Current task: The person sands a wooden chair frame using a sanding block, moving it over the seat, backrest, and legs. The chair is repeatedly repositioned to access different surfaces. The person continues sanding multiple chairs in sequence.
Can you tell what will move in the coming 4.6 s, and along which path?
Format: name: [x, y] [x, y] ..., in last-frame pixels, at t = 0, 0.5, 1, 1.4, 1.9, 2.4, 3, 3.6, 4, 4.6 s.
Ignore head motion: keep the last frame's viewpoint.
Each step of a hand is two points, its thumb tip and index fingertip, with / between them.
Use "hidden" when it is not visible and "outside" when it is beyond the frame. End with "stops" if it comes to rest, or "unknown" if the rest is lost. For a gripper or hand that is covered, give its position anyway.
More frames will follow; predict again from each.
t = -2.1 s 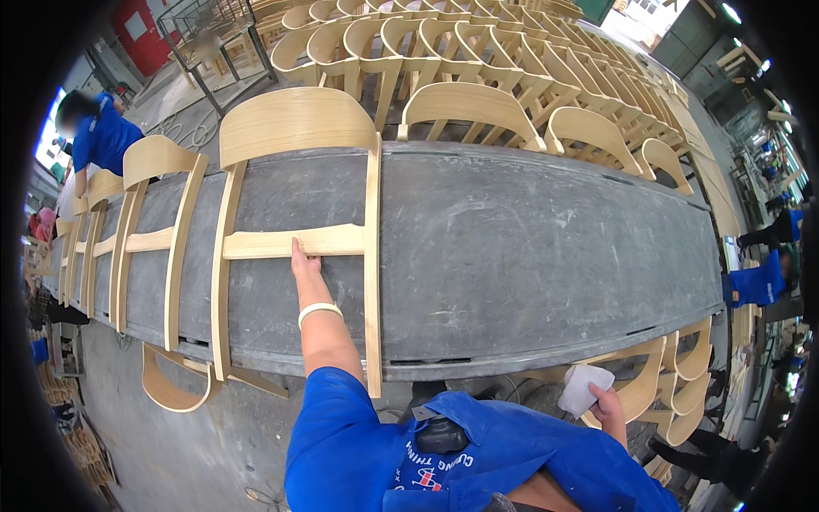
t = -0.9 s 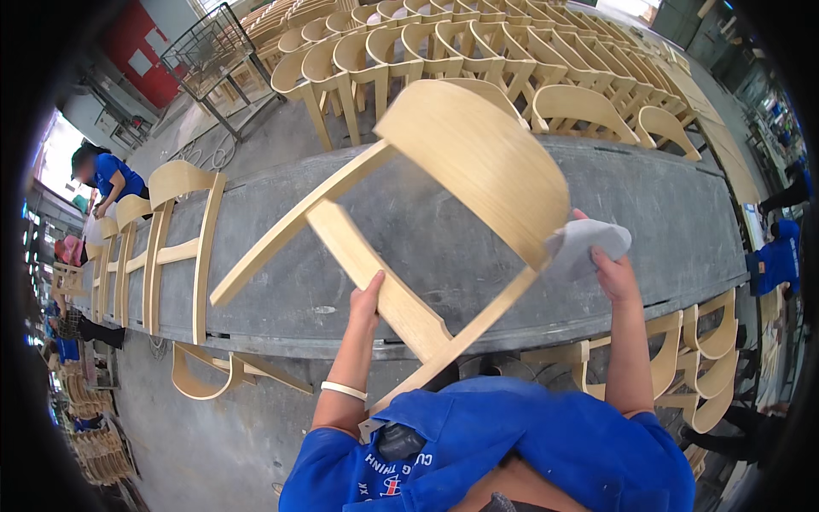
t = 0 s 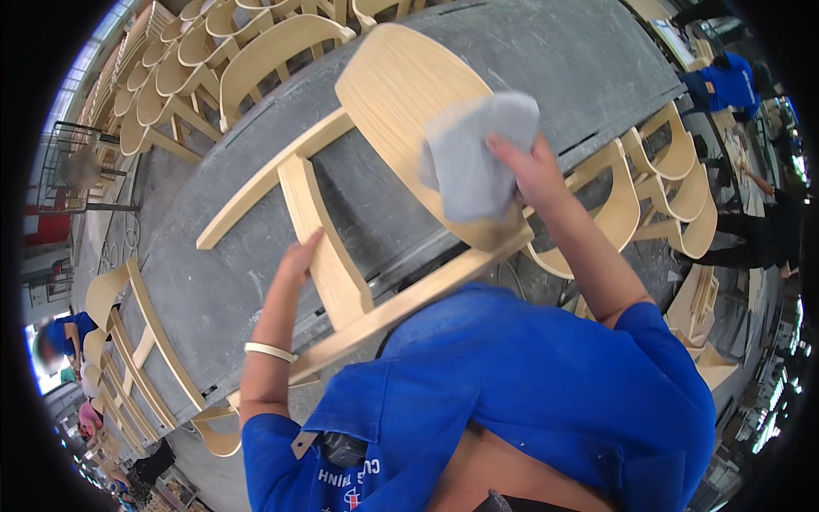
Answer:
wooden chair frame with curved backrest: [326, 246] [325, 241] [241, 203] [230, 198] [237, 193] [238, 176] [245, 182] [246, 179] [247, 183] [247, 186]
gray sanding pad: [477, 156] [485, 161] [489, 180] [475, 200] [462, 208] [462, 191] [468, 197] [468, 198] [467, 200] [473, 206]
left hand: [320, 228]/[323, 241] [322, 232]/[322, 240] [277, 228]/[260, 229] [269, 222]/[241, 216] [267, 209]/[248, 204] [197, 442]/[208, 431] unknown
right hand: [488, 137]/[479, 124] [495, 148]/[487, 128] [494, 183]/[490, 171] [479, 205]/[476, 189] [468, 211]/[471, 194] [467, 194]/[470, 177] [471, 199]/[473, 187] [474, 201]/[475, 186] [472, 203]/[474, 185] [478, 208]/[483, 190]

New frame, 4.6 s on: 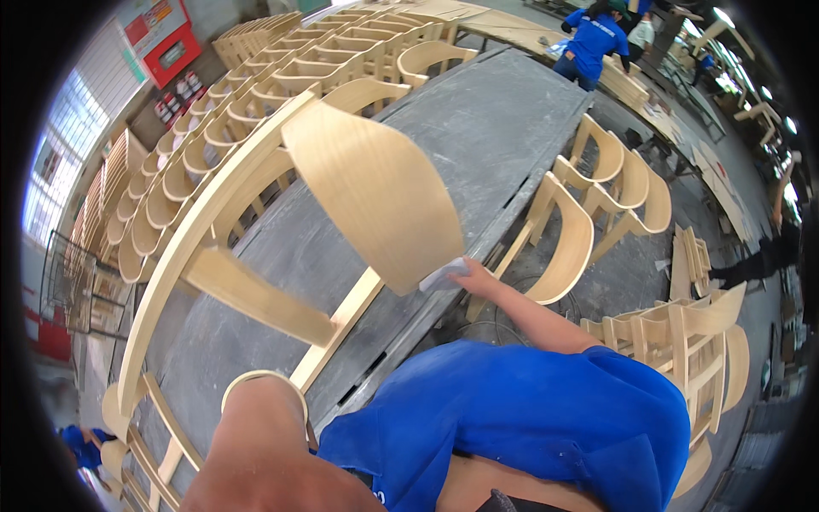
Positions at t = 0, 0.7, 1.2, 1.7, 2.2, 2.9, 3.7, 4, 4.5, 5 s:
wooden chair frame with curved backrest: [256, 300] [273, 304] [286, 312] [288, 310] [290, 312] [284, 310] [285, 305] stops
gray sanding pad: [444, 275] [447, 270] [422, 177] [422, 197] [407, 168] [415, 178] [429, 194] [426, 180] [435, 193] [425, 165]
right hand: [449, 275]/[448, 260] [452, 272]/[450, 258] [426, 204]/[405, 167] [388, 209]/[372, 171] [383, 204]/[369, 163] [390, 213]/[381, 176] [395, 212]/[386, 175] [399, 211]/[386, 173] [401, 208]/[392, 172] [399, 204]/[388, 168]

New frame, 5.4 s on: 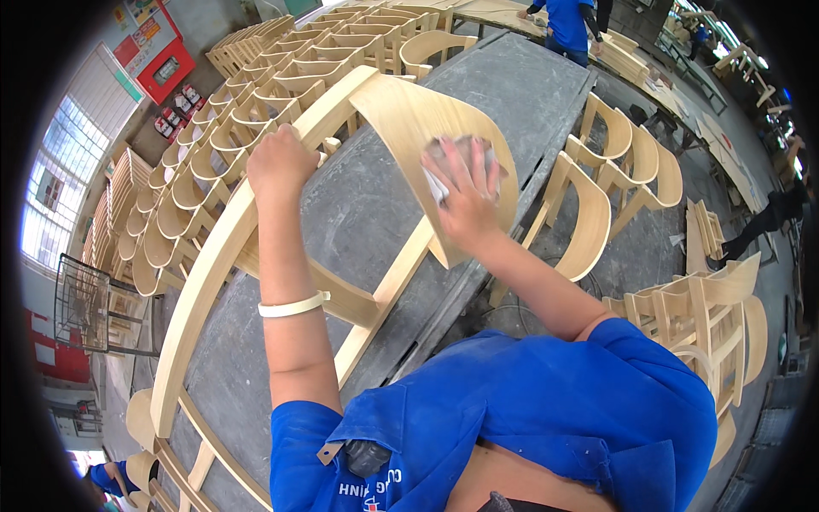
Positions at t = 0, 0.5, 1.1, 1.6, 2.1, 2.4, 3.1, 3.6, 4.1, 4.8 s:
wooden chair frame with curved backrest: [330, 292] [333, 291] [334, 289] [337, 292] [338, 290] [344, 293] [359, 303] stops
gray sanding pad: [462, 168] [464, 161] [470, 187] [457, 162] [466, 188] [466, 187] [460, 99] [470, 120] [470, 114] [466, 112]
left hand: [309, 154]/[289, 145] [313, 152]/[294, 142] [316, 151]/[295, 140] [317, 147]/[297, 139] [316, 149]/[299, 138] [319, 144]/[306, 140] [366, 152]/[328, 131] [366, 151]/[329, 125] [377, 153]/[344, 125] [371, 151]/[341, 123]
right hand: [434, 193]/[423, 160] [438, 191]/[425, 154] [441, 196]/[428, 167] [442, 203]/[425, 170] [442, 203]/[425, 170] [441, 204]/[426, 175] [430, 130]/[409, 104] [420, 132]/[409, 114] [436, 143]/[422, 116] [432, 147]/[413, 111]

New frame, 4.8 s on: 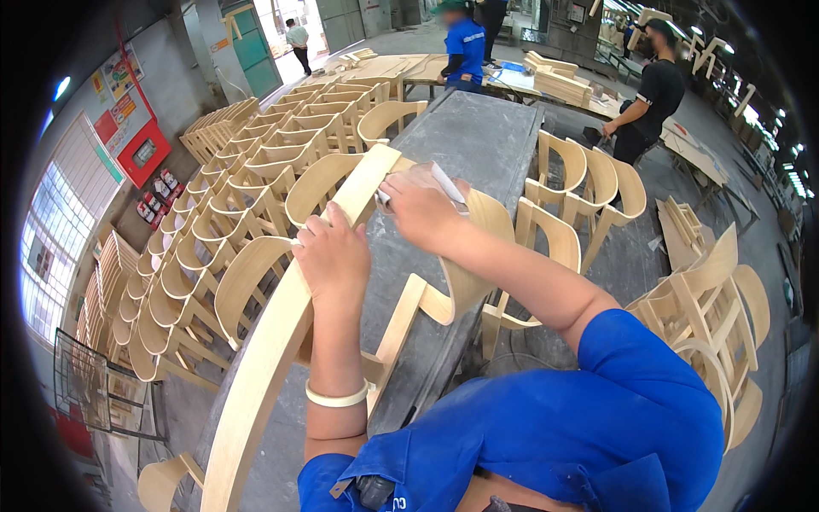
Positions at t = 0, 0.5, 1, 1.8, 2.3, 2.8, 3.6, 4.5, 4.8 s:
wooden chair frame with curved backrest: [370, 366] [368, 361] [370, 359] [369, 359] [369, 359] [370, 359] [370, 354] [366, 348] [372, 337]
gray sanding pad: [430, 183] [442, 183] [598, 199] [583, 237] [584, 238] [586, 242] [583, 242] [580, 162] [598, 84]
left hand: [355, 230]/[326, 208] [355, 224]/[326, 204] [352, 220]/[323, 201] [353, 219]/[326, 200] [356, 220]/[327, 201] [356, 218]/[327, 198] [357, 214]/[328, 196] [352, 212]/[328, 191] [347, 207]/[324, 186]
right hand: [407, 219]/[386, 190] [406, 208]/[401, 185] [605, 176]/[595, 177] [595, 214]/[586, 216] [595, 216]/[587, 218] [596, 218]/[588, 221] [597, 220]/[589, 222] [587, 143]/[582, 147] [594, 77]/[593, 87]

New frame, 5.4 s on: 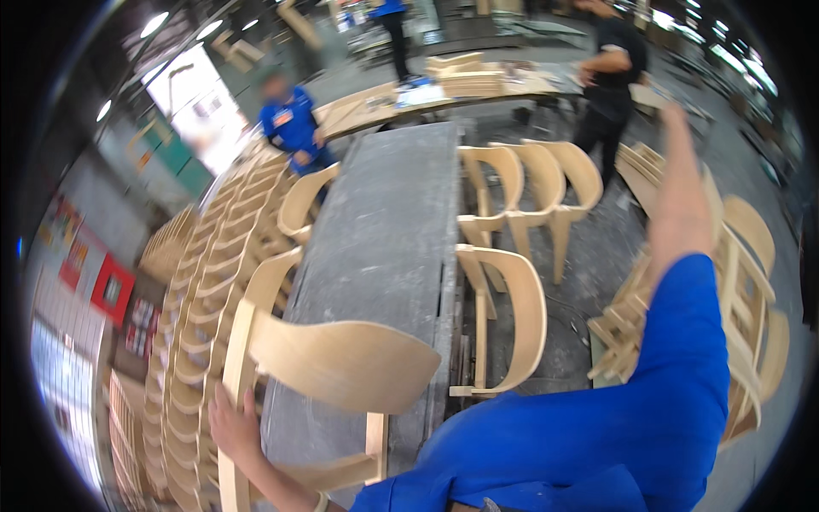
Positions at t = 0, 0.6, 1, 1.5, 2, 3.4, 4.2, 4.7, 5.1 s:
wooden chair frame with curved backrest: [326, 475] [321, 474] [321, 475] [335, 476] [344, 477] [356, 474] [350, 471] [349, 467] [344, 465]
gray sanding pad: [667, 118] [613, 131] [448, 227] [361, 303] [322, 293] [337, 271] [348, 259] [369, 277] [376, 284]
left hand: [246, 394]/[215, 384] [252, 389]/[219, 379] [266, 374]/[230, 360] [280, 361]/[244, 329] [285, 363]/[250, 326] [277, 345]/[261, 317] [280, 345]/[263, 315] [280, 344]/[263, 314] [284, 345]/[255, 312]
right hand: [652, 106]/[654, 111] [593, 126]/[597, 128] [448, 237]/[445, 231] [328, 335]/[315, 321] [293, 324]/[295, 318] [312, 303]/[308, 290] [318, 288]/[313, 281] [328, 298]/[327, 290] [343, 309]/[333, 296]

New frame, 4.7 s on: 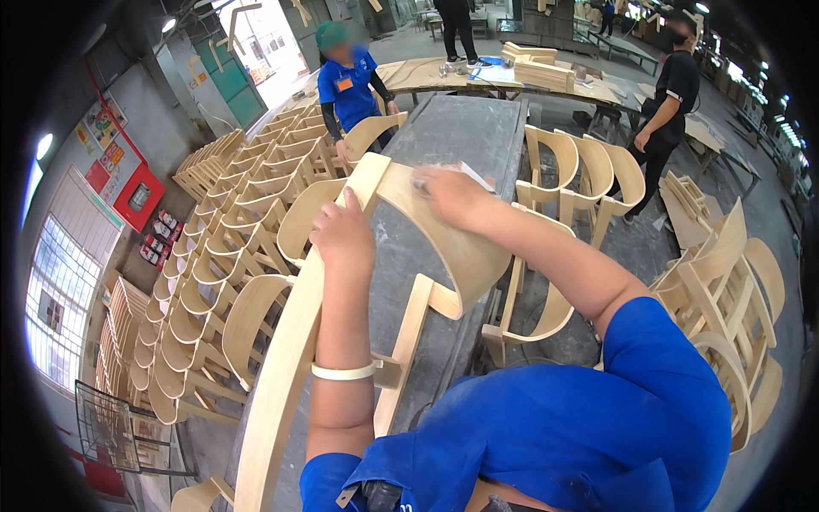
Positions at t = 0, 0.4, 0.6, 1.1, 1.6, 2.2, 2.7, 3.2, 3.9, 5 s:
wooden chair frame with curved backrest: [381, 370] [375, 367] [375, 367] [374, 363] [377, 362] [371, 353] [366, 349] [371, 348] [366, 333] [332, 327]
gray sanding pad: [461, 178] [466, 185] [450, 179] [441, 168] [436, 165] [452, 186] [438, 205] [450, 220] [499, 273] [494, 232]
left hand: [352, 223]/[344, 192] [354, 227]/[336, 189] [354, 228]/[335, 187] [352, 226]/[333, 188] [356, 224]/[337, 185] [347, 223]/[329, 182] [346, 222]/[329, 182] [351, 220]/[333, 182] [338, 216]/[318, 180] [275, 220]/[257, 178]
right hand: [419, 186]/[416, 182] [431, 199]/[422, 188] [419, 203]/[409, 181] [411, 202]/[404, 169] [415, 193]/[403, 167] [419, 218]/[406, 184] [402, 233]/[392, 197] [415, 247]/[406, 212] [502, 275]/[495, 256] [496, 217]/[491, 215]

